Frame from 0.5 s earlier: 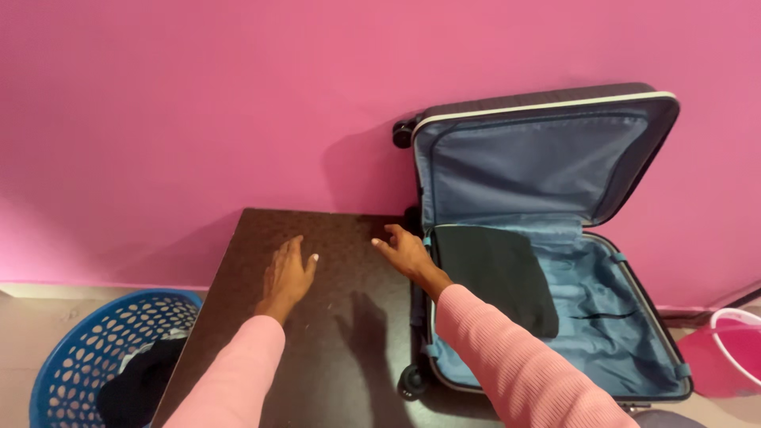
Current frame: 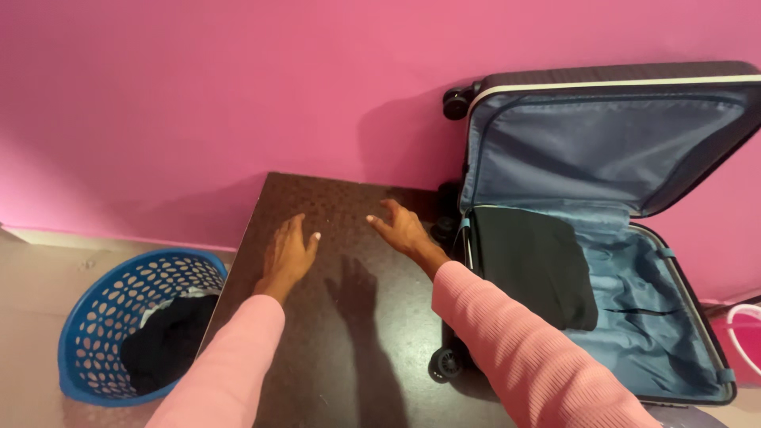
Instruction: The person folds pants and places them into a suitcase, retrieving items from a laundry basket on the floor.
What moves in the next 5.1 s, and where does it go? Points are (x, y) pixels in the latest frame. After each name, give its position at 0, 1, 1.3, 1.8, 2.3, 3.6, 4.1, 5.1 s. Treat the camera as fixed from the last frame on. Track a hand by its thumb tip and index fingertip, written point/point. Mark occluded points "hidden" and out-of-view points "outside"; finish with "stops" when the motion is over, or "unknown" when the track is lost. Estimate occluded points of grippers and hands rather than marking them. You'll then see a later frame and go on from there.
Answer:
dark navy pants: (167, 344) (167, 344) (167, 344) (167, 344) (197, 304) (198, 304) (157, 283) (219, 203)
left hand: (316, 237)/(300, 215) (235, 237)/(217, 226) (197, 247)/(179, 238) (173, 265)/(159, 260) (199, 286)/(187, 280) (182, 288)/(177, 282) (127, 258)/(125, 249) (225, 124)/(213, 118)
right hand: (369, 219)/(385, 202) (276, 212)/(285, 194) (224, 221)/(231, 203) (194, 259)/(199, 242) (200, 284)/(202, 270) (209, 292)/(209, 281) (169, 242)/(156, 240) (275, 134)/(269, 139)

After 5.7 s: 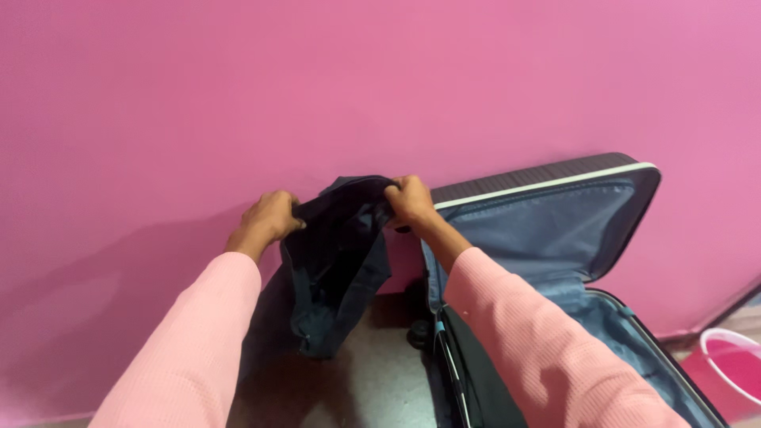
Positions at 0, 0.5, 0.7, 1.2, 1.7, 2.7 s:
dark navy pants: (319, 283) (341, 285) (341, 291) (345, 295) (333, 299) (331, 315)
left hand: (303, 227)/(297, 210) (317, 197)/(310, 206) (323, 192)/(318, 193) (295, 173)/(303, 170) (252, 179)/(247, 177) (261, 207)/(282, 197)
right hand: (392, 190)/(382, 192) (465, 197)/(457, 194) (472, 211)/(462, 203) (451, 211)/(457, 203) (412, 200)/(415, 178) (427, 229)/(428, 208)

